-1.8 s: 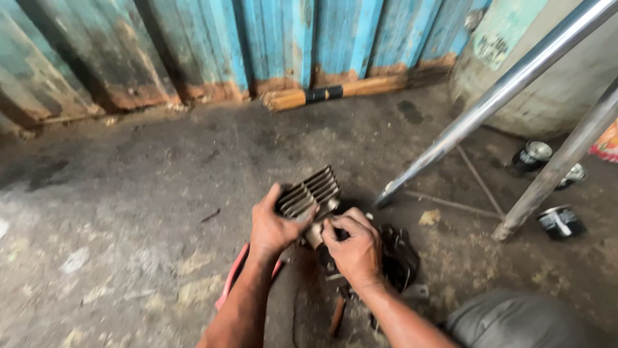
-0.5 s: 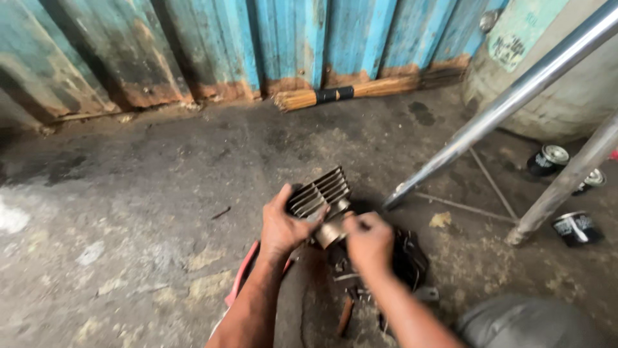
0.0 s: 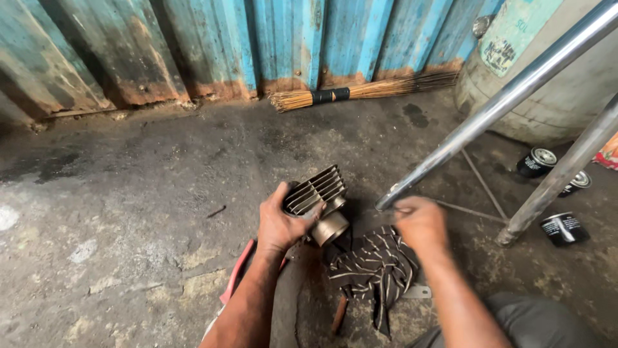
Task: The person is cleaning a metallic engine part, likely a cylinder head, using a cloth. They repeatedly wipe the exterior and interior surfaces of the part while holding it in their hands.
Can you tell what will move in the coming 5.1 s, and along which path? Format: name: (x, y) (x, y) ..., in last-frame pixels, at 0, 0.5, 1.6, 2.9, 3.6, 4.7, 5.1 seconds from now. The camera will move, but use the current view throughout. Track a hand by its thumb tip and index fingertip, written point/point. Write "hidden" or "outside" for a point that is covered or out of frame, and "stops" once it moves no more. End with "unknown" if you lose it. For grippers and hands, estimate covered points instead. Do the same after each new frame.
dark striped cloth: (375, 271) (367, 256) (337, 259) (346, 300) (346, 300) (346, 300) (342, 304)
small piece of sandpaper: (402, 210) hidden (416, 236) (414, 230) (400, 235) (361, 278) hidden
left hand: (321, 206)/(302, 194) (321, 208)/(303, 195) (324, 206)/(304, 195) (298, 182)/(297, 200) (296, 177)/(286, 195) (301, 170)/(282, 196) (303, 168)/(283, 193)
right hand: (395, 211)/(395, 204) (391, 216)/(400, 225) (345, 218)/(350, 218) (404, 240)/(421, 222) (397, 238)/(400, 228) (358, 307)/(356, 296) (369, 293)/(350, 280)

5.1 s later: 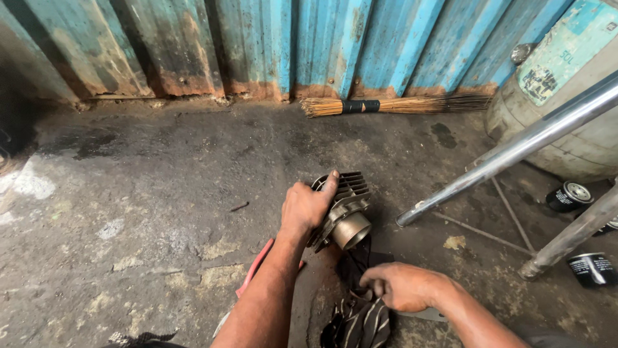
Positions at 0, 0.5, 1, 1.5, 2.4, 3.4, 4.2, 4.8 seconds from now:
finned metal engine cylinder: (343, 210) (346, 209) (346, 206) (350, 211) (346, 208) (343, 214) (354, 224) (350, 219)
small piece of sandpaper: hidden hidden hidden (367, 217) (376, 225) (375, 226) (391, 234) (365, 254)
left hand: (337, 173)/(311, 195) (342, 171)/(313, 192) (343, 170)/(318, 194) (344, 171)/(318, 197) (342, 167)/(317, 194) (350, 170)/(319, 194) (366, 200)/(345, 201) (363, 198)/(348, 202)
right hand: (389, 306)/(369, 291) (377, 263)/(370, 263) (355, 236)/(356, 226) (366, 218)/(367, 216) (364, 217)/(370, 218) (361, 216)/(367, 217) (379, 227)/(382, 229) (361, 247)/(362, 245)

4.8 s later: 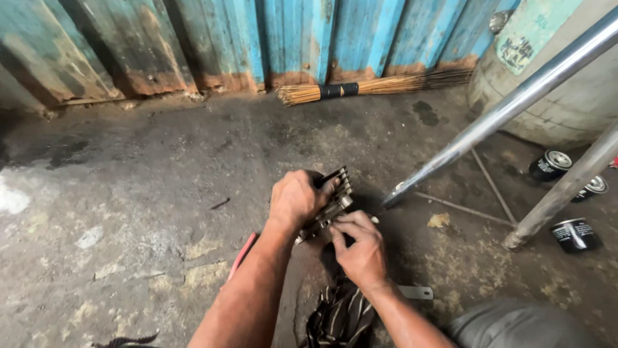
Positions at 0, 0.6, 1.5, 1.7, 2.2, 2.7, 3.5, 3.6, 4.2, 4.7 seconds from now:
small piece of sandpaper: (344, 237) (355, 224) (353, 233) (357, 222) (354, 215) (349, 226) (340, 231) (354, 221) (354, 222) (348, 230)
left hand: (337, 181)/(323, 187) (334, 181)/(322, 181) (333, 180)/(315, 184) (332, 180)/(318, 183) (330, 179)/(314, 182) stops
right hand: (339, 231)/(341, 228) (351, 211)/(348, 212) (339, 222)/(341, 222) (343, 215)/(342, 216) (348, 204)/(345, 204) (336, 219)/(339, 218) (333, 224)/(336, 222) (341, 211)/(342, 212) (342, 215)/(342, 213) (339, 221)/(342, 222)

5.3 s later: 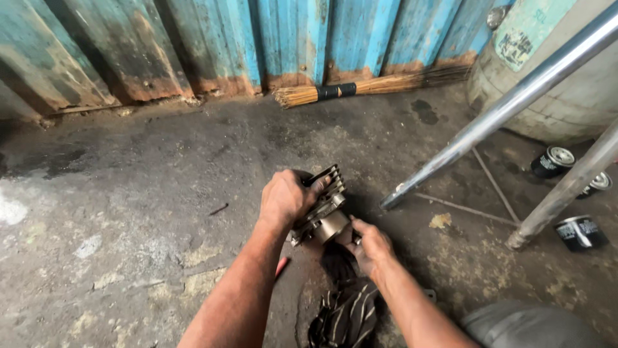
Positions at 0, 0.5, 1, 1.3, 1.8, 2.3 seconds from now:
small piece of sandpaper: (355, 237) (358, 221) (348, 227) (355, 219) (354, 218) (344, 229)
right hand: (354, 218)/(348, 215) (347, 217)/(345, 219) (335, 224)/(338, 221) (341, 211)/(341, 209) (345, 213)/(344, 210) (337, 225)/(340, 222)

